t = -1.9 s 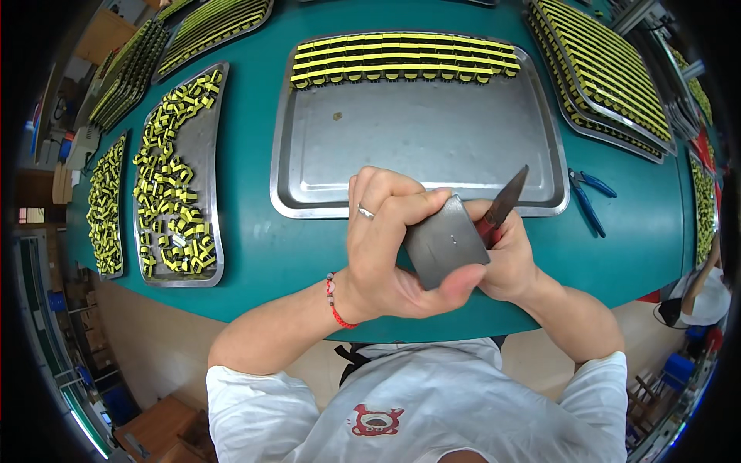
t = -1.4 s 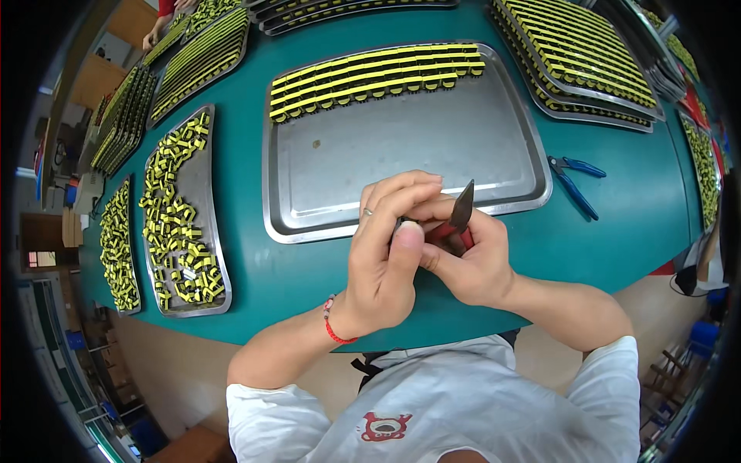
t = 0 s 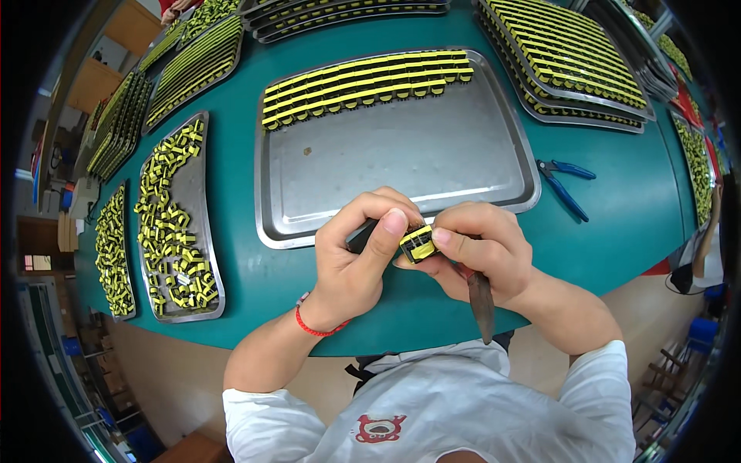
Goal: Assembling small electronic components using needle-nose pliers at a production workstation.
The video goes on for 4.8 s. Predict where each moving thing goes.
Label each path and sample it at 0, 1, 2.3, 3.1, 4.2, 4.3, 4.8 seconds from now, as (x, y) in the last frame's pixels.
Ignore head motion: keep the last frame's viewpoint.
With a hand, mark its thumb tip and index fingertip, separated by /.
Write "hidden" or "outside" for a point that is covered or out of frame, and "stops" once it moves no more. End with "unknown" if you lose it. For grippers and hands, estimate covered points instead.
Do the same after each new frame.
red-handled needle-nose pliers: (478, 287) (468, 86) outside outside (399, 260) (404, 242) (397, 253)
flat dark gray block: (362, 237) (393, 232) (374, 199) hidden hidden hidden hidden
small yellow and black transformer: (418, 243) (453, 88) stops
left hand: (397, 219)/(413, 224) (427, 218)/(411, 223) (359, 153)/(387, 192) (184, 249)/(177, 238) (208, 256)/(204, 250) (208, 267)/(203, 253) (206, 273)/(197, 264)
right hand: (412, 261)/(432, 237) (468, 104)/(470, 89) unknown

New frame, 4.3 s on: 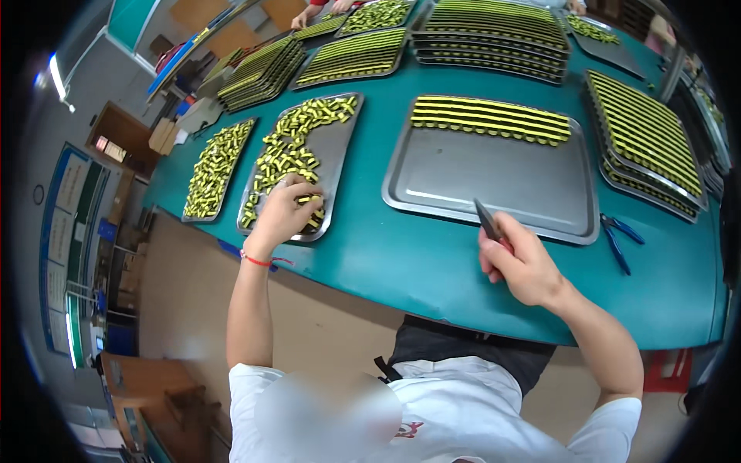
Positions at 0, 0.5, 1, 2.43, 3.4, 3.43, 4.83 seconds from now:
red-handled needle-nose pliers: (492, 229) (482, 241) (519, 212) (509, 229) (507, 232) (508, 230) (510, 245)
flat dark gray block: hidden hidden (436, 131) (475, 196) (471, 198) (472, 198) (464, 205)
small yellow and black transformer: hidden (305, 203) (445, 103) (494, 179) (494, 189) (494, 189) (493, 197)
left hand: (319, 204)/(319, 192) (313, 209)/(307, 200) (429, 91)/(444, 99) (480, 167)/(519, 170) (495, 201)/(502, 177) stops
right hand: (479, 247)/(483, 251) (481, 259)/(472, 245) (516, 237)/(505, 211) (517, 268)/(495, 247) (511, 265)/(496, 249) (511, 264)/(495, 247) (522, 275)/(500, 265)

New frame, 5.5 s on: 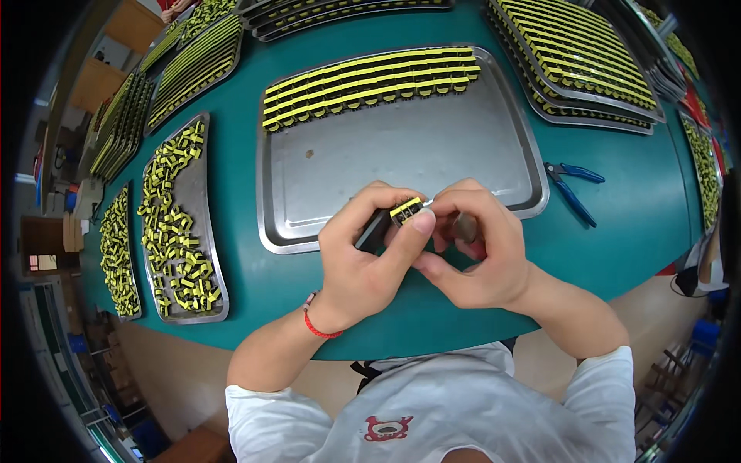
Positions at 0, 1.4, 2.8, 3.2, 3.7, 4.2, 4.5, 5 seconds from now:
red-handled needle-nose pliers: (465, 229) (450, 229) (467, 230) (476, 235) (472, 237) (462, 232) (469, 227) (490, 252)
flat dark gray block: (373, 233) (389, 240) (407, 238) (407, 244) (410, 252) (396, 243) (386, 235) (371, 223)
small yellow and black transformer: (406, 212) (404, 232) hidden hidden hidden (410, 230) (418, 227) (441, 212)
left hand: (425, 220)/(417, 206) (370, 189)/(436, 172) (450, 260)/(406, 150) (457, 272)/(405, 153) (462, 271)/(399, 155) (411, 235)/(424, 174) (377, 202)/(401, 164) (412, 206)/(426, 193)
right hand: (424, 253)/(431, 215) (407, 254)/(415, 212) (423, 255)/(415, 223) (428, 265)/(422, 229) (429, 254)/(421, 230) (414, 251)/(413, 222) (420, 250)/(425, 215) (434, 228)/(458, 208)

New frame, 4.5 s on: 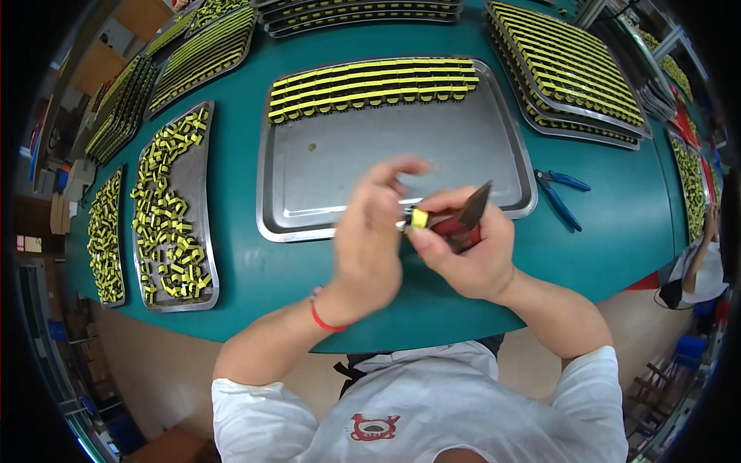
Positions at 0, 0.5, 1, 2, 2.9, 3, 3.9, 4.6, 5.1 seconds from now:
red-handled needle-nose pliers: (465, 221) (486, 241) (490, 90) hidden (390, 246) (379, 253) (405, 176) (436, 218) (422, 241)
flat dark gray block: (389, 223) (375, 210) (403, 209) hidden hidden hidden (339, 160) (345, 189) (347, 200)
small yellow and black transformer: (418, 219) (446, 205) (488, 97) (481, 92) hidden hidden (474, 94) stops
small yellow and black transformer: hidden hidden hidden hidden hidden hidden (351, 114) (374, 165) (375, 182)
left hand: (384, 188)/(405, 159) (415, 195)/(427, 186) (424, 198)/(427, 192) (408, 177)/(412, 178) (191, 215)/(186, 217) (182, 228)/(175, 232) (342, 115)/(352, 106) (381, 173)/(382, 152) (391, 193)/(381, 161)
right hand: (418, 241)/(425, 208) (433, 219)/(458, 197) (483, 107)/(491, 92) (481, 103)/(479, 91) (391, 269)/(388, 256) (377, 278)/(370, 265) (375, 225)/(384, 213) (451, 276)/(416, 238) (448, 286)/(409, 271)

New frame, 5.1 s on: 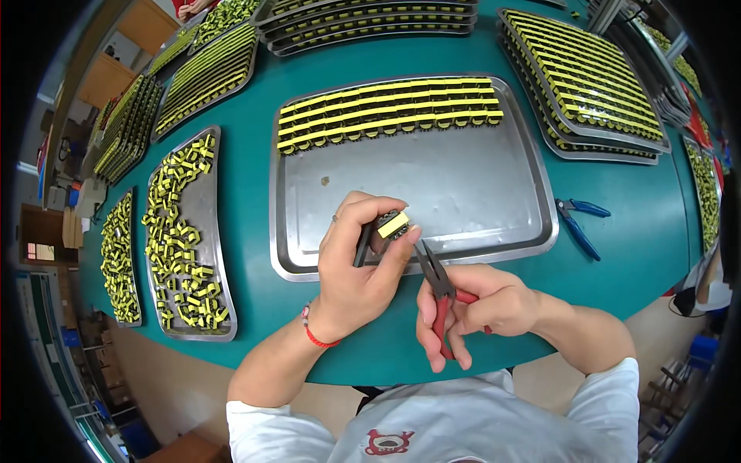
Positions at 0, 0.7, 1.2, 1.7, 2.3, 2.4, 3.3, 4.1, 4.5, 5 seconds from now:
red-handled needle-nose pliers: (441, 286) (440, 296) (436, 298) (438, 294) (437, 283) (442, 269) (462, 263) (454, 250) (480, 240) (471, 259)
flat dark gray block: (364, 244) (378, 285) (372, 263) (373, 271) (368, 261) (368, 249) (399, 265) (403, 281) (396, 251) (398, 269)
small yellow and black transformer: (393, 225) (410, 254) (407, 236) (409, 243) (404, 234) (400, 226) (417, 269) (418, 265) (415, 264) (411, 264)
left hand: (408, 235)/(398, 203) (407, 258)/(418, 230) (420, 243)/(415, 220) (419, 247)/(414, 221) (410, 240)/(412, 214) (413, 238)/(408, 213) (349, 231)/(442, 200) (409, 228)/(441, 199) (418, 236)/(418, 192) (426, 273)/(425, 196)
right hand: (466, 330)/(427, 317) (458, 335)/(434, 330) (462, 334)/(420, 328) (461, 332)/(424, 329) (456, 325)/(424, 316) (450, 315)/(425, 303) (414, 291)/(423, 257) (416, 283)/(420, 246) (449, 246)/(439, 227) (423, 297)/(421, 254)

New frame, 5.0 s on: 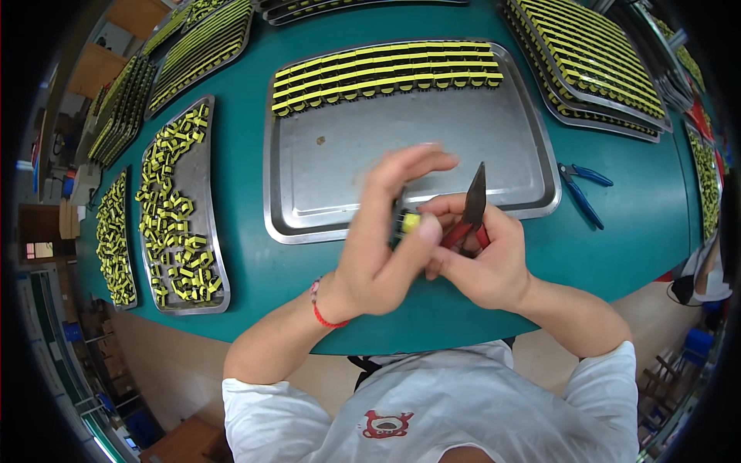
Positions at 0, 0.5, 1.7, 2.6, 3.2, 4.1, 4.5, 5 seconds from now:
red-handled needle-nose pliers: (472, 218) (476, 221) (462, 217) (458, 246) (481, 297) (504, 207) (479, 178) (470, 167)
flat dark gray block: (396, 222) (420, 234) (410, 237) (423, 235) (379, 234) (393, 206) (383, 204) (397, 216)
small yellow and black transformer: (410, 222) hidden hidden hidden (438, 244) (443, 198) (430, 198) hidden
left hand: (426, 227)/(424, 146) (459, 257)/(436, 143) (460, 243)/(396, 135) (416, 205)/(446, 174) (422, 213)/(452, 218) (441, 221)/(447, 184) (442, 213)/(420, 182) (424, 208)/(438, 184)
right hand: (423, 257)/(420, 212) (432, 245)/(423, 212) (441, 260)/(402, 224) (415, 258)/(421, 223) (430, 263)/(451, 240) (455, 222)/(453, 189) (456, 189)/(433, 186) (422, 194)/(434, 183)

